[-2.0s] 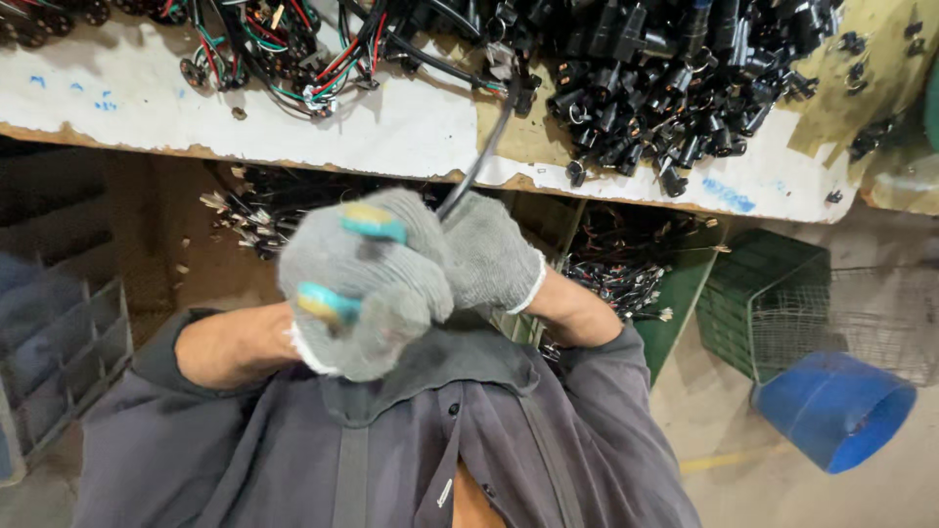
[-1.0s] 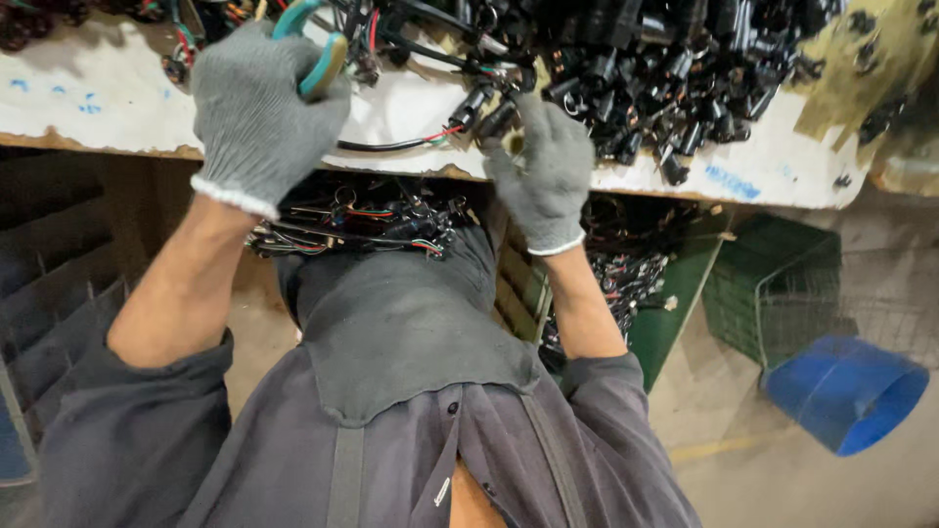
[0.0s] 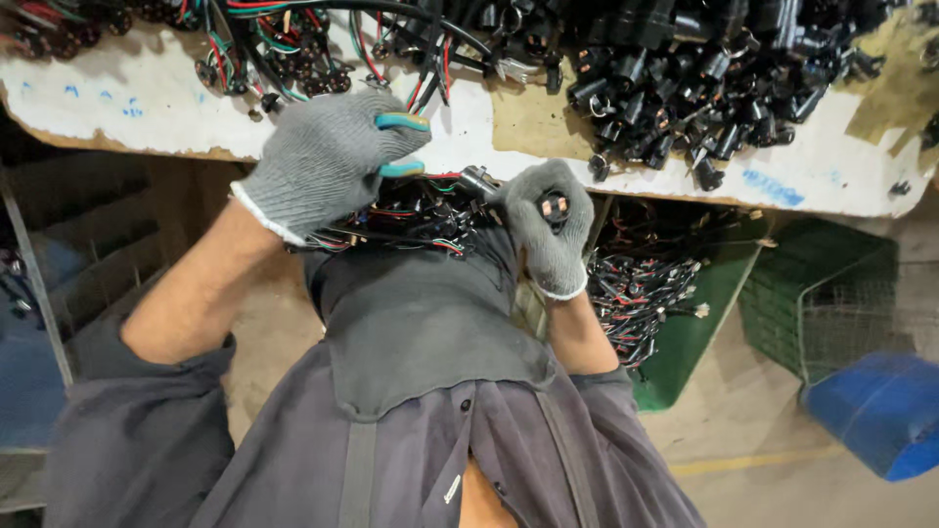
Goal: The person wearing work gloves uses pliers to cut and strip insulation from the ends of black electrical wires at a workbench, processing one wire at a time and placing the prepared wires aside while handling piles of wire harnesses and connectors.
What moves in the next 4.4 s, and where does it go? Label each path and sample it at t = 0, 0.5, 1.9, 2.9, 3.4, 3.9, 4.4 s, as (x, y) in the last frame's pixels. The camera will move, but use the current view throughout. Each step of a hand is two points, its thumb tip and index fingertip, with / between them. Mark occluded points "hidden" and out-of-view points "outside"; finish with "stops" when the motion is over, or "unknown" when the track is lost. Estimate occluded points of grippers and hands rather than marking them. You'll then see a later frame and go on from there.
pliers with teal and yellow handles: (399, 145) (450, 143) (493, 435) hidden outside outside (328, 45)
black ignition switch barrel: (555, 208) (506, 242) hidden hidden hidden hidden hidden
black wire harness: (431, 51) (453, 53) (401, 161) (366, 233) (365, 235) hidden hidden
black ignition switch barrel: hidden hidden hidden hidden hidden (546, 130) (552, 179)
left hand: (402, 163)/(416, 145) (441, 157)/(432, 143) (514, 421)/(507, 380) unknown
right hand: (513, 209)/(517, 203) (482, 240)/(489, 241) (439, 259)/(438, 235) (426, 247)/(428, 230) outside outside (599, 86)/(582, 92)

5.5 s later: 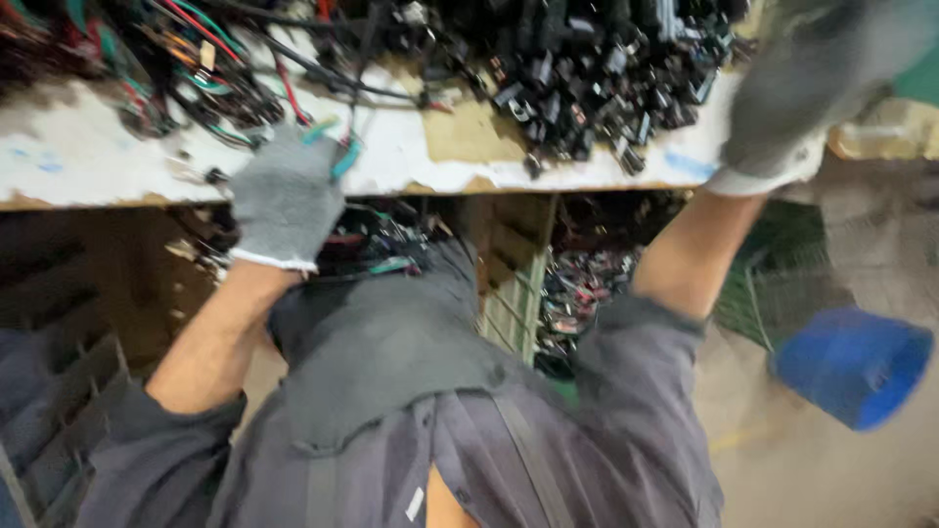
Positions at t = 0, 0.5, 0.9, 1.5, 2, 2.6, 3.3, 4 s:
pliers with teal and yellow handles: (333, 144) (344, 137) (286, 147) (358, 128) (330, 100) (354, 144) (311, 131) (236, 225)
black ignition switch barrel: hidden hidden (490, 93) (458, 200) (442, 202) (460, 204) (441, 208) (401, 253)
black wire harness: (367, 51) (371, 46) (348, 51) (358, 29) (348, 9) (294, 78) (316, 45) (327, 104)
left hand: (334, 154)/(323, 156) (352, 160)/(338, 146) (320, 160)/(307, 151) (331, 154)/(332, 149) (361, 149)/(352, 130) (354, 165)/(346, 156) (377, 171)/(357, 162) (308, 256)/(284, 231)

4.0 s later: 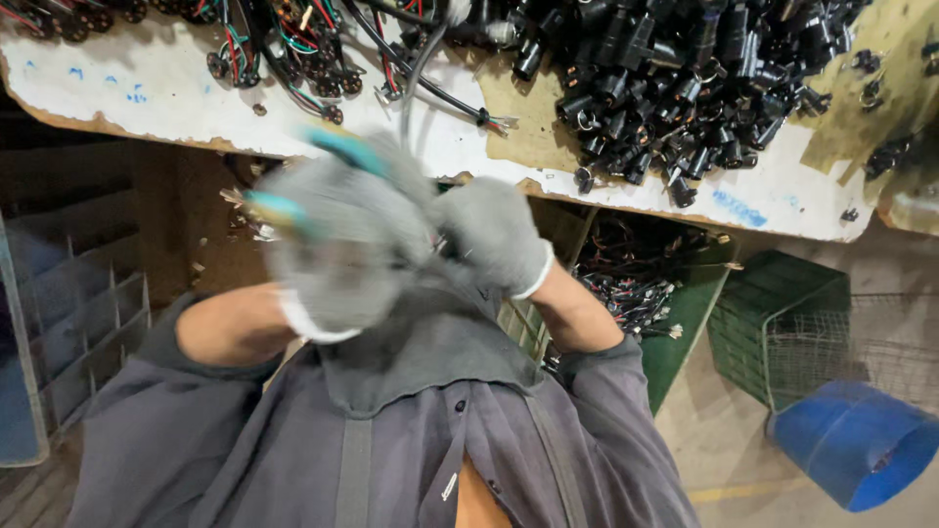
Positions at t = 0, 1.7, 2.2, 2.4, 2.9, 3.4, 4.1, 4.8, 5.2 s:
pliers with teal and yellow handles: (311, 183) (416, 3) (423, 157) (384, 142) (362, 140) (322, 128) (365, 256) (430, 74) (380, 111)
black ignition switch barrel: hidden hidden (571, 131) (488, 210) (476, 199) (467, 215) hidden hidden hidden
black wire harness: hidden hidden (371, 82) (383, 62) (397, 40) (422, 71) (390, 130) hidden hidden
left hand: (371, 225)/(353, 197) (431, 11)/outside (443, 186)/(411, 176) (407, 178)/(386, 160) (358, 158)/(372, 139) (380, 182)/(390, 155) (445, 320)/(449, 299) (421, 92)/(421, 69) (385, 127)/(385, 104)
right hand: (431, 251)/(436, 194) (429, 61)/(442, 54) (559, 114)/(557, 85) (469, 203)/(466, 209) (446, 197)/(462, 180) (423, 231)/(456, 195) (416, 277)/(421, 249) (409, 276)/(416, 251) (521, 77)/(515, 54)

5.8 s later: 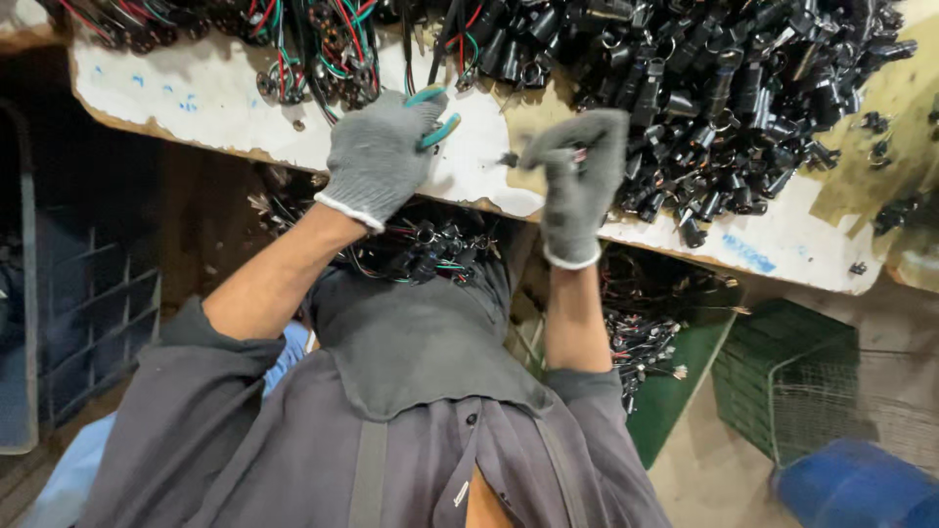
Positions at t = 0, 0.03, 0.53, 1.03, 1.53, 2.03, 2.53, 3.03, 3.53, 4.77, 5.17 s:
pliers with teal and yellow handles: (433, 116) (428, 114) (425, 40) (383, 169) (463, 108) (478, 109) (494, 88) outside (551, 158) (294, 186) (437, 91)
black ignition switch barrel: (565, 154) (554, 160) (557, 125) (559, 95) (556, 159) (545, 177) (543, 176) (529, 175) hidden hidden (423, 272)
black wire harness: (442, 44) (442, 41) (457, 58) (476, 80) (531, 26) (529, 19) (530, 45) (515, 114) (440, 119) hidden (371, 266)
left hand: (445, 133)/(439, 109) (444, 127)/(440, 104) (438, 90)/(424, 82) outside outside outside outside outside outside (230, 267)/(184, 212) (456, 111)/(427, 110)
right hand: (544, 145)/(563, 126) (523, 145)/(549, 131) (443, 103)/(450, 64) (525, 90)/(542, 75) (524, 153)/(541, 139) (508, 173)/(525, 160) (507, 172)/(524, 163) (489, 176)/(505, 170) (425, 260)/(427, 237) (404, 276)/(365, 260) (511, 183)/(510, 155)

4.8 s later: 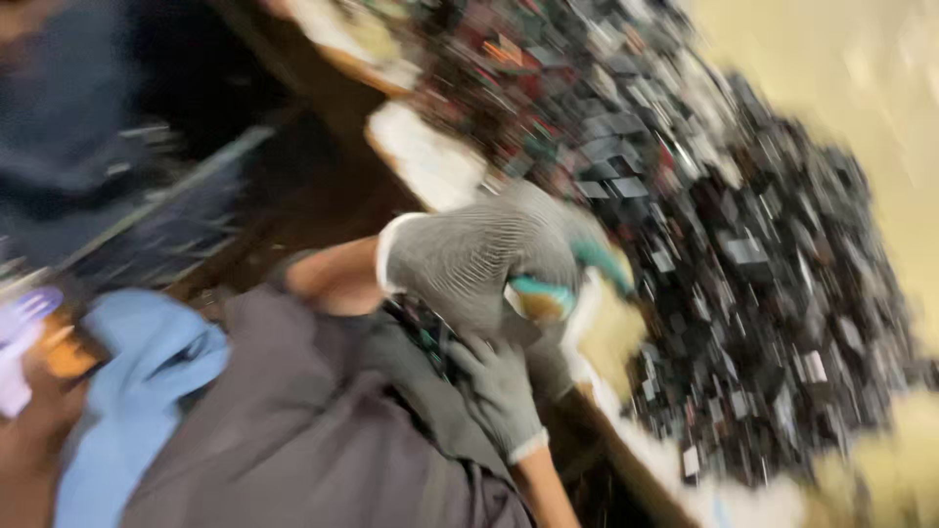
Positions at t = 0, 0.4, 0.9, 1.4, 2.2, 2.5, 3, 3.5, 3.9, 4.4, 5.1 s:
pliers with teal and yellow handles: (569, 282) (582, 276) (530, 265) (548, 239) (553, 234) (557, 224) (586, 257) (620, 264) (592, 423) (612, 235) (592, 240)
black ignition switch barrel: hidden hidden hidden hidden (624, 346) (591, 360) (593, 354) (594, 349) (556, 365) (506, 384) hidden
black wire harness: hidden hidden hidden hidden hidden hidden (622, 235) (613, 335) (535, 293) (473, 337) hidden
black ignition switch barrel: hidden hidden hidden hidden (616, 284) (616, 284) (616, 284) (616, 284) (616, 284) (616, 284) (662, 350)
left hand: (495, 296)/(492, 253) (586, 295)/(567, 281) (530, 294)/(540, 276) (529, 242)/(530, 231) (530, 248)/(536, 239) (546, 252)/(561, 243) (598, 320)/(622, 305) (610, 316)/(617, 308) (396, 449)/(425, 436) (625, 265)/(592, 236) (577, 270)/(571, 245)
right hand: (466, 378)/(450, 346) (595, 365)/(606, 345) (620, 272)/(621, 257) (617, 290)/(600, 253) (602, 323)/(605, 313) (596, 324)/(594, 324) (566, 338)/(593, 329) (573, 338)/(584, 334) (523, 387)/(535, 373) (593, 302)/(622, 298) (645, 342)/(654, 327)

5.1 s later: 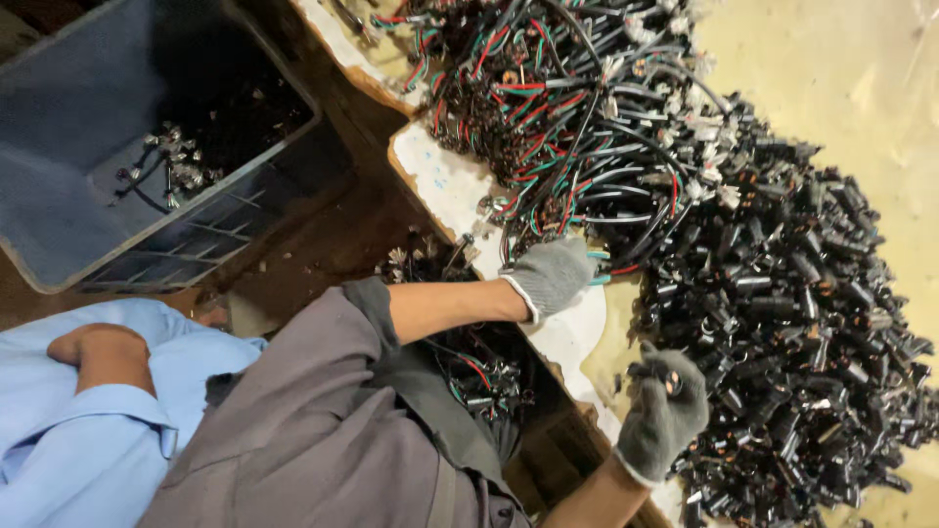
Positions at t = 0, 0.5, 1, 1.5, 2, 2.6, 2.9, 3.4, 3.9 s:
pliers with teal and yellow handles: (597, 267) (606, 259) (599, 289) (586, 311) (591, 325) (575, 319) (563, 303) (580, 313) (555, 253)
black ignition switch barrel: (668, 383) (602, 376) (611, 354) (594, 379) (580, 389) (538, 386) (541, 390) (572, 410) (591, 368)
black wire harness: hidden hidden (628, 241) (628, 256) (629, 270) (614, 281) (605, 278) hidden hidden
left hand: (581, 297)/(575, 271) (600, 289)/(596, 278) (594, 349)/(590, 335) (590, 364)/(582, 355) (588, 366)/(586, 349) (586, 365)/(561, 350) (572, 336)/(565, 323) (586, 337)/(578, 316) (549, 292)/(560, 280)
right hand: (650, 377)/(660, 360) (575, 366)/(594, 368) (572, 361)/(607, 343) (552, 379)/(593, 359) (559, 373)/(581, 378) (520, 376)/(561, 390) (528, 382)/(558, 391) (558, 392)/(578, 401) (570, 362)/(587, 359)

